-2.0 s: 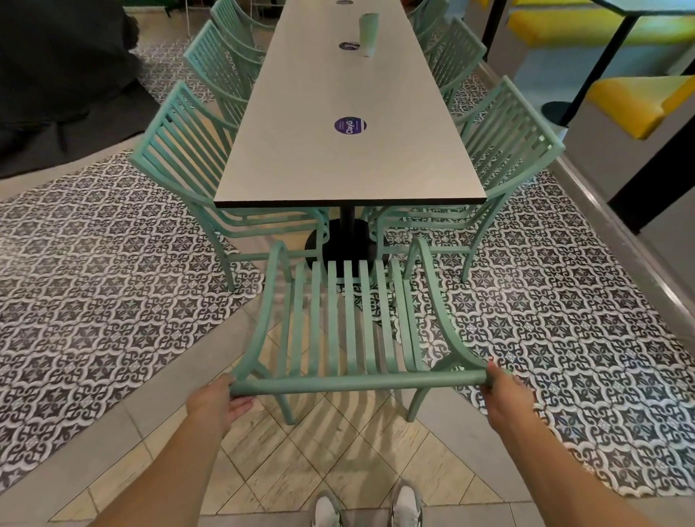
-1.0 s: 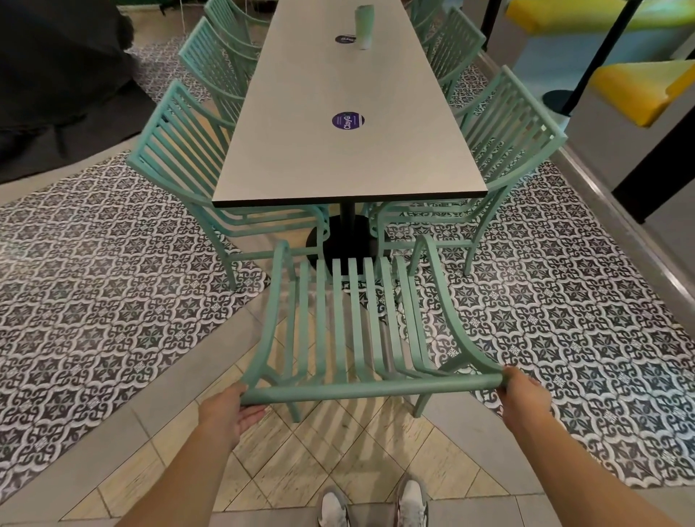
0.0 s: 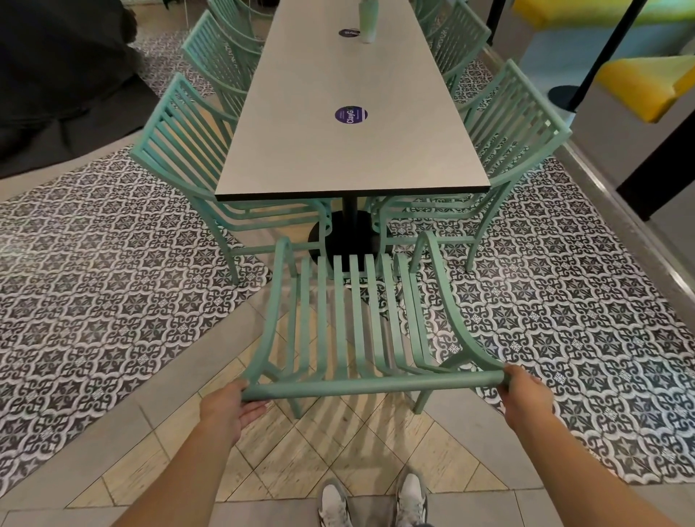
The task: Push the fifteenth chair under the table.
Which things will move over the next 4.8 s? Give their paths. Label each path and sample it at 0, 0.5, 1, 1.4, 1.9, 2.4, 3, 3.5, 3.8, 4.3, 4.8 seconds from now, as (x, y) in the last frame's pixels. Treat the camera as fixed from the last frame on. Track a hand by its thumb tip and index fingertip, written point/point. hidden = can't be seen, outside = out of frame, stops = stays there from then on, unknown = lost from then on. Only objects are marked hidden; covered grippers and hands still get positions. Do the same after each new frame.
mint green slatted armchair: (358, 329) (153, 99) stops
mint green slatted armchair: (210, 168) (210, 168) (210, 168) (210, 168) (210, 168) (210, 168) (210, 168) (226, 152) (226, 152) (228, 153) (231, 160)
left hand: (252, 385)/(249, 386) (246, 370)/(227, 378) (132, 356)/(131, 332) outside outside (24, 108)/(38, 100) (131, 83)/(148, 82) (163, 100)/(175, 102) (163, 97)/(172, 98) (162, 96)/(169, 95) (181, 74)/(185, 84)
right hand: (505, 366)/(508, 369) (458, 340)/(473, 323) (224, 315)/(229, 287) (92, 289)/(111, 265) (52, 181)/(73, 168) (66, 116)/(85, 109) (139, 109)/(159, 108) (148, 118)/(161, 126) (149, 118)/(161, 126) (149, 119)/(161, 128) (145, 150)/(146, 162)

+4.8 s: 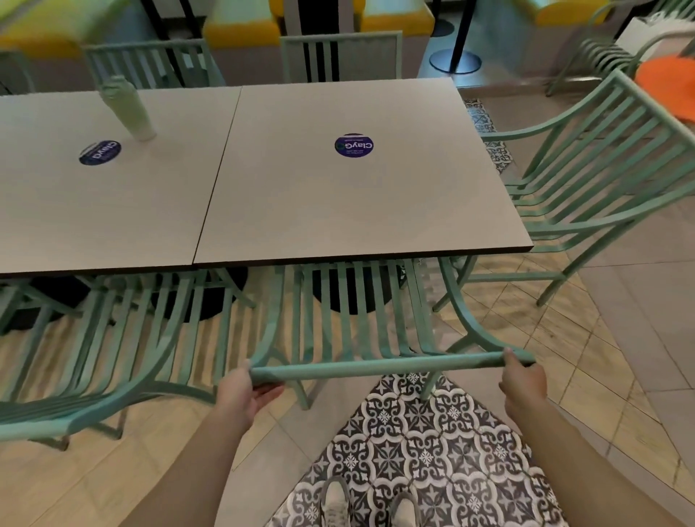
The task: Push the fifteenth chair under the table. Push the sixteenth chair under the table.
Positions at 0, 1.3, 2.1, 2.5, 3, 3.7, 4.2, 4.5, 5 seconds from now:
mint green slatted armchair: (361, 326) (338, 316) stops
mint green slatted armchair: (103, 348) (103, 348) (88, 363) (80, 367) (77, 350) (91, 343) (99, 339) (103, 342) (107, 341)
left hand: (254, 361)/(259, 367) outside outside outside outside outside outside outside outside
right hand: (507, 349)/(508, 359) (131, 452)/(149, 452) (100, 396)/(117, 402) (87, 402)/(78, 413) (58, 377)/(70, 386) (63, 362)/(82, 373) (57, 361)/(84, 371) (58, 360)/(85, 371) (47, 356)/(75, 375)

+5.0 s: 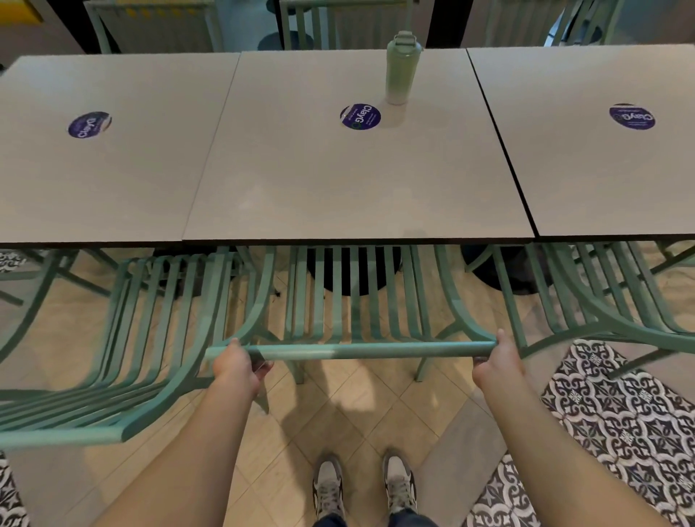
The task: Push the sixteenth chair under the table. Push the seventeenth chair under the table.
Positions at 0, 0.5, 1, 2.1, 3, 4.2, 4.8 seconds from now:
mint green slatted armchair: (136, 337) (136, 337) (136, 337) (137, 347) (102, 340) (96, 310) (94, 311)
left hand: (243, 338)/(241, 350) (224, 356)/(229, 365) (14, 494)/(37, 501) outside outside outside outside
right hand: (498, 325)/(495, 345) (464, 334)/(453, 346) (246, 400)/(256, 408) (125, 409)/(118, 421) (56, 397)/(80, 400) (67, 329)/(88, 337) (64, 332)/(88, 340)

